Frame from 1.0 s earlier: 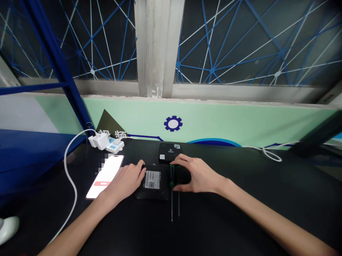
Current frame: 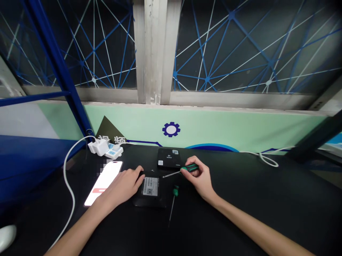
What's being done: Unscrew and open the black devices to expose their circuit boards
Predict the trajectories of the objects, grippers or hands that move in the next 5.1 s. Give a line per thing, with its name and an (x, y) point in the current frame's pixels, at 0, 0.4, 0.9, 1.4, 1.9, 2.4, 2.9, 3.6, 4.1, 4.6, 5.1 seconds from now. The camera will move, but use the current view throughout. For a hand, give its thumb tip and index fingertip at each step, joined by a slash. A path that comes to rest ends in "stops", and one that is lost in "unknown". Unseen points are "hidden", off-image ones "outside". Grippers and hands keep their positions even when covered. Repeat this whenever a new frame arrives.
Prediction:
green-handled screwdriver: (183, 170) (179, 164) (177, 162) (173, 167) (171, 169) (172, 168) (170, 171) (168, 173) (168, 174) (174, 168) (172, 170)
left hand: (144, 174)/(142, 173) (144, 175)/(142, 173) (144, 177)/(143, 174) (148, 182)/(145, 174) (149, 182)/(145, 175) (148, 180)/(144, 173) (140, 173)/(136, 175) (141, 172)/(134, 181) (142, 173)/(134, 181) stops
right hand: (180, 169)/(187, 168) (182, 162)/(184, 163) (182, 161)/(180, 160) (179, 164)/(178, 165) (175, 168)/(174, 168) (177, 166)/(176, 165) (175, 170)/(174, 168) (173, 174)/(172, 170) (172, 176)/(171, 173) (177, 166)/(178, 167) (175, 168)/(176, 169)

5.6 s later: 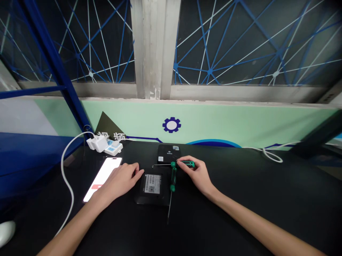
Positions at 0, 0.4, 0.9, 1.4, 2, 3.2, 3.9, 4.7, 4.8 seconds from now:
green-handled screwdriver: (174, 164) (176, 163) (175, 168) (175, 167) (181, 166) (185, 167) (178, 168) stops
left hand: (143, 169)/(135, 178) (143, 170)/(134, 178) (142, 169)/(134, 177) (146, 177)/(151, 178) (146, 177)/(151, 178) (142, 170)/(143, 170) (144, 170)/(143, 170) (142, 167)/(141, 168) (142, 167)/(141, 168)
right hand: (177, 161)/(178, 164) (181, 160)/(181, 163) (180, 161)/(179, 166) (180, 161)/(180, 166) (187, 159)/(187, 165) (191, 161)/(192, 165) (184, 161)/(186, 167) stops

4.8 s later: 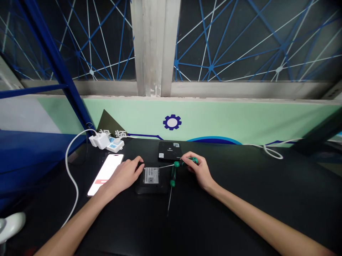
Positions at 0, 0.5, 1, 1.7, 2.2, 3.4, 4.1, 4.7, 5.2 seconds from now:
green-handled screwdriver: (177, 164) (179, 167) (179, 170) (179, 168) (179, 167) (179, 162) (178, 161) (180, 162) (177, 157)
left hand: (143, 163)/(142, 164) (144, 165)/(144, 164) (145, 166)/(144, 163) (151, 174)/(139, 165) (156, 182)/(142, 163) (141, 178)/(148, 162) (140, 166)/(146, 164) (142, 164)/(143, 163) (143, 165)/(143, 164)
right hand: (182, 157)/(183, 163) (182, 157)/(184, 165) (181, 158)/(184, 167) (182, 156)/(185, 165) (182, 156)/(186, 165) (184, 155)/(186, 161) (183, 154)/(185, 160) (185, 155)/(188, 159) (182, 151)/(182, 147)

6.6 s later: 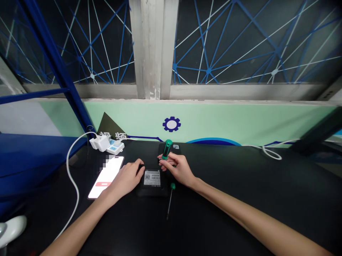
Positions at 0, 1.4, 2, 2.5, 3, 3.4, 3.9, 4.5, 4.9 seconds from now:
right hand: (160, 162)/(159, 161) (160, 162)/(166, 166) (162, 161)/(161, 163) (160, 162)/(163, 166) (162, 161)/(161, 164) (161, 162)/(162, 165) (162, 162)/(160, 165) (160, 163)/(163, 166) (161, 163)/(160, 165)

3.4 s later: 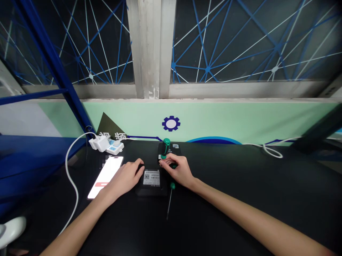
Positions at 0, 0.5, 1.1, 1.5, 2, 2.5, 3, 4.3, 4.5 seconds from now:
left hand: (143, 166)/(144, 166) (144, 167)/(144, 166) (144, 166)/(144, 165) (144, 166)/(144, 166) (143, 166)/(144, 165) (143, 167)/(144, 165) (143, 166)/(143, 166) (146, 169)/(137, 171) (145, 170)/(134, 175)

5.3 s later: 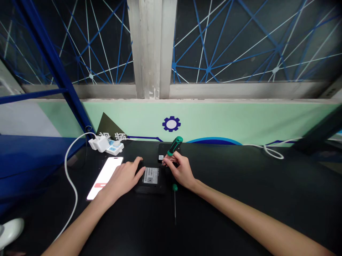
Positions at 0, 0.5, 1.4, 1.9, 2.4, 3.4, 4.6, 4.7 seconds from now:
left hand: (143, 166)/(142, 160) (146, 169)/(144, 164) (146, 170)/(144, 165) (146, 169)/(144, 166) (146, 170)/(144, 166) (146, 170)/(144, 165) (143, 180)/(144, 166) (144, 182)/(144, 166)

